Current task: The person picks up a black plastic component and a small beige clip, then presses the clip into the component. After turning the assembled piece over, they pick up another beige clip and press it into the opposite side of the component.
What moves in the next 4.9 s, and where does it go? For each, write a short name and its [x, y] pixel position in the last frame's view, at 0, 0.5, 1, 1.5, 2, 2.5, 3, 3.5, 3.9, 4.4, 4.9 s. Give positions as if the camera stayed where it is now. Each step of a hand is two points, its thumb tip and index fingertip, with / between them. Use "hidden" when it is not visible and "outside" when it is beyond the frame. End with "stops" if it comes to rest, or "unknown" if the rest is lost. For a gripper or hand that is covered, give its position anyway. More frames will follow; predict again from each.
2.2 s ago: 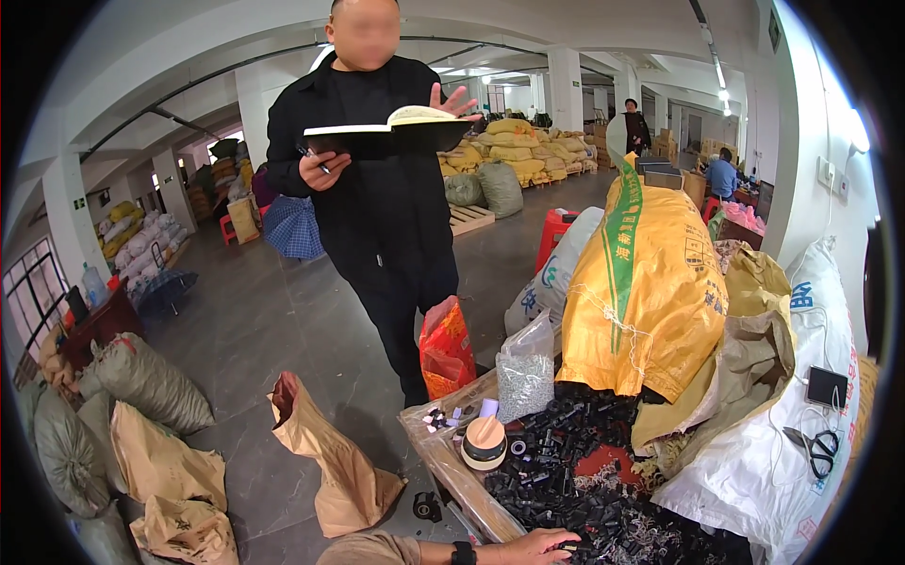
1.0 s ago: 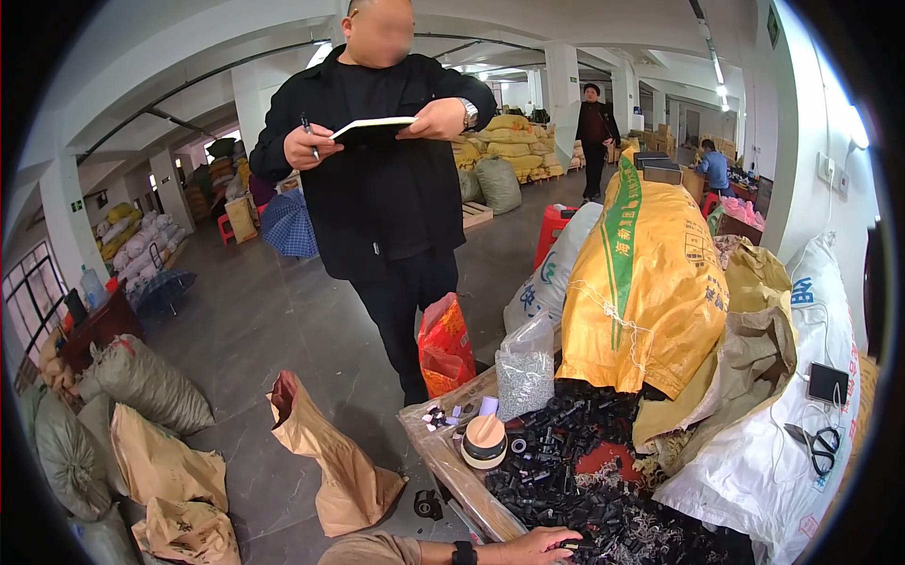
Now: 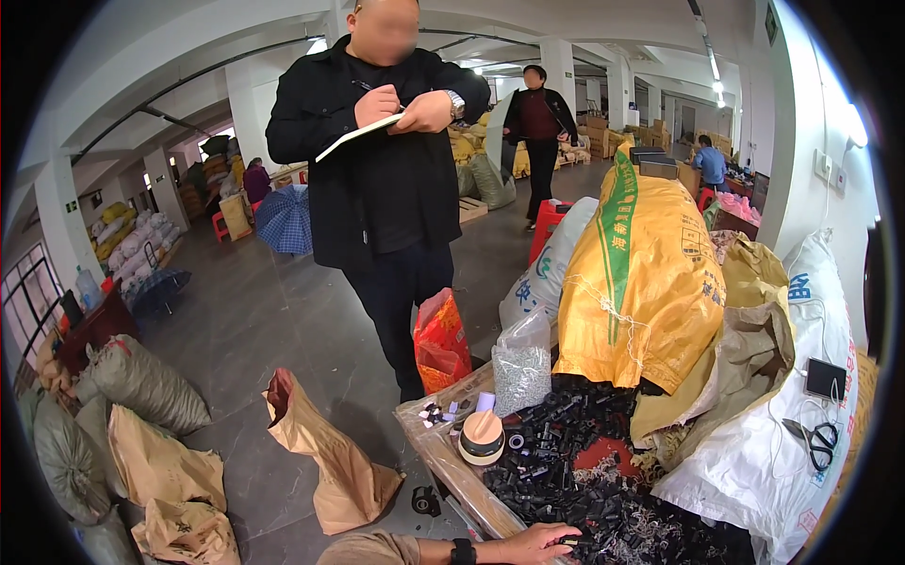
small beige and black clip: [567, 541] [568, 541] [548, 525] [558, 522] [559, 533] [568, 524] stops
left hand: [569, 551]/[580, 534] [567, 550]/[578, 533] [547, 531]/[556, 520] [558, 527]/[566, 515] [557, 535]/[567, 519] [568, 533]/[577, 513] unknown
right hand: outside outside outside [717, 543]/[739, 535] [720, 546]/[743, 534] [715, 539]/[744, 529] stops

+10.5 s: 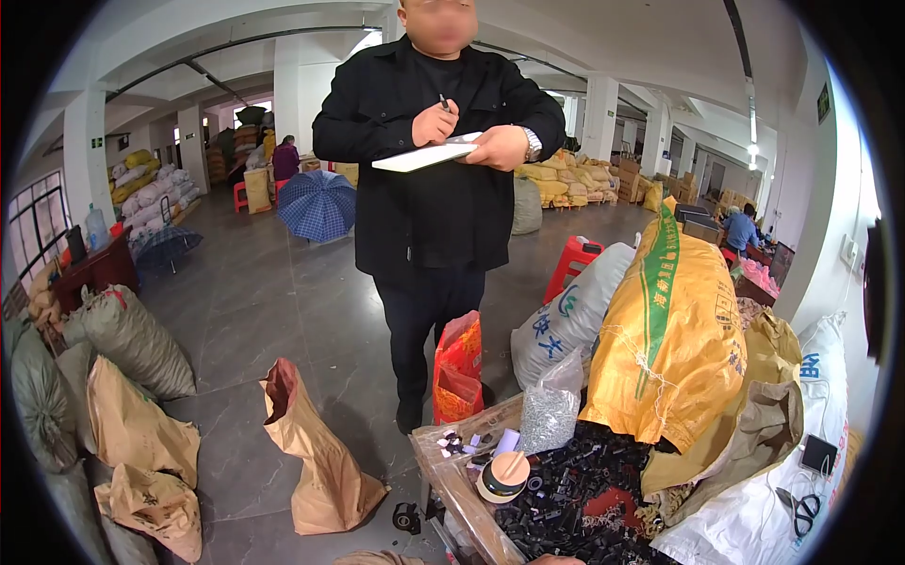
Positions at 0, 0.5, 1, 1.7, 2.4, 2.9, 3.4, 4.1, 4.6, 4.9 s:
small beige and black clip: hidden hidden hidden hidden hidden outside [559, 560] [560, 561] outside outside
left hand: outside outside outside outside outside outside outside/[568, 555] outside/[569, 557] outside outside

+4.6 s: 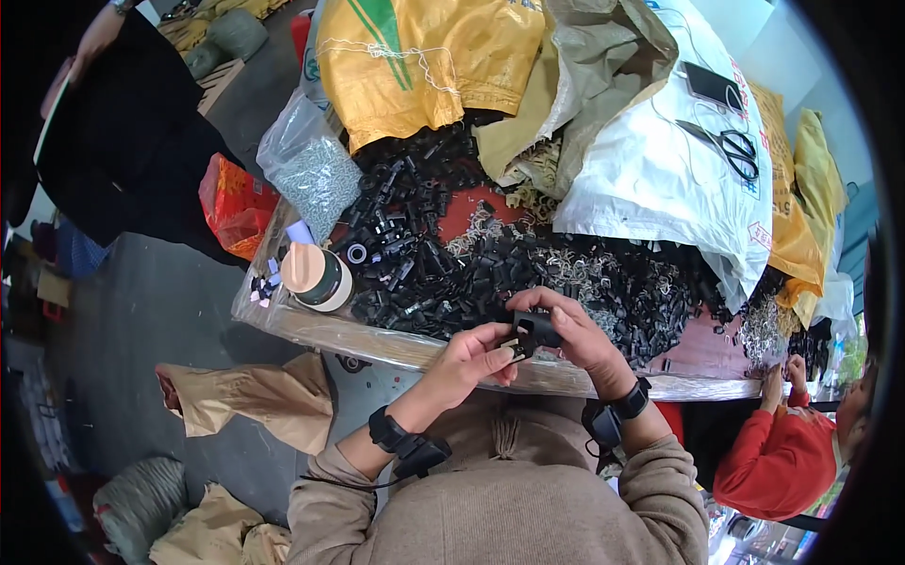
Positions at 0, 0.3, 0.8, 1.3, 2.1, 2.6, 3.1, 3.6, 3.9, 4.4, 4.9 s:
black cylindrical plastic component: [536, 329] [537, 314] [540, 349] [537, 349] [529, 347] [528, 342] [531, 347] [551, 351] [560, 350] [567, 356] [548, 380]
small beige and black clip: [513, 349] [507, 331] [501, 350] [499, 348] [496, 341] [492, 327] [512, 331] [532, 328] hidden hidden hidden
left hand: [510, 349]/[522, 333] [490, 324]/[511, 316] [503, 355]/[506, 339] [503, 353]/[505, 341] [503, 345]/[505, 332] [506, 348]/[487, 296] [520, 355]/[505, 290] [536, 348]/[533, 310] [544, 346]/[539, 309] [551, 353]/[541, 309] [563, 337]/[564, 297]
right hand: [546, 319]/[526, 311] [545, 331]/[539, 305] [552, 371]/[545, 333] [548, 372]/[543, 333] [540, 367]/[534, 332] [527, 369]/[529, 322] [540, 389]/[508, 308] [583, 349]/[531, 307] [598, 344]/[539, 316] [601, 349]/[549, 331] [550, 402]/[528, 358]

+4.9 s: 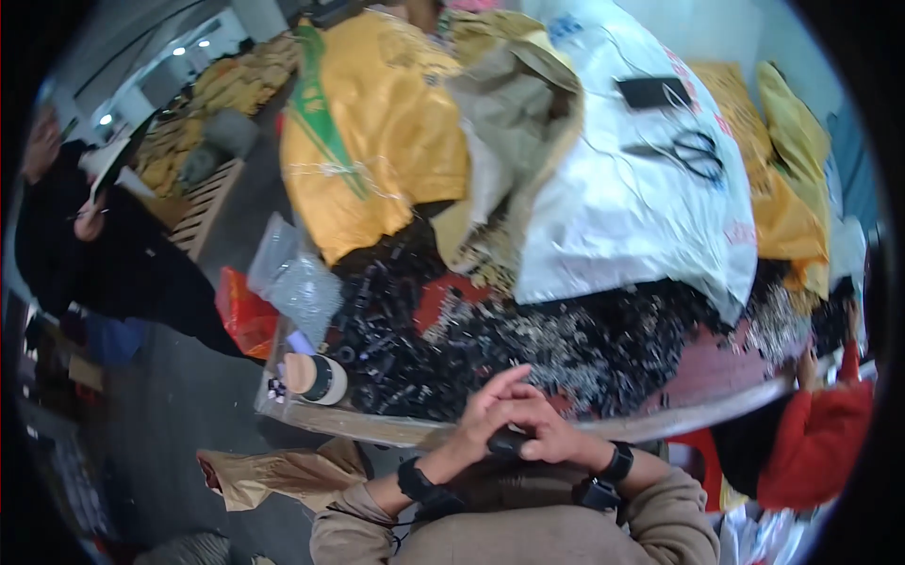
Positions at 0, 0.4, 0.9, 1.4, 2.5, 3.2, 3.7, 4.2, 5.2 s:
black cylindrical plastic component: [509, 444] [505, 443] [524, 399] [484, 402] [513, 408] stops
left hand: [513, 405]/[523, 365] [510, 405]/[532, 372] [524, 387]/[537, 371] [496, 406]/[494, 388] [530, 425]/[521, 398] stops
right hand: [510, 464]/[491, 426] [513, 464]/[486, 432] [518, 404]/[510, 375] [488, 427]/[484, 383] [529, 427]/[526, 393] stops

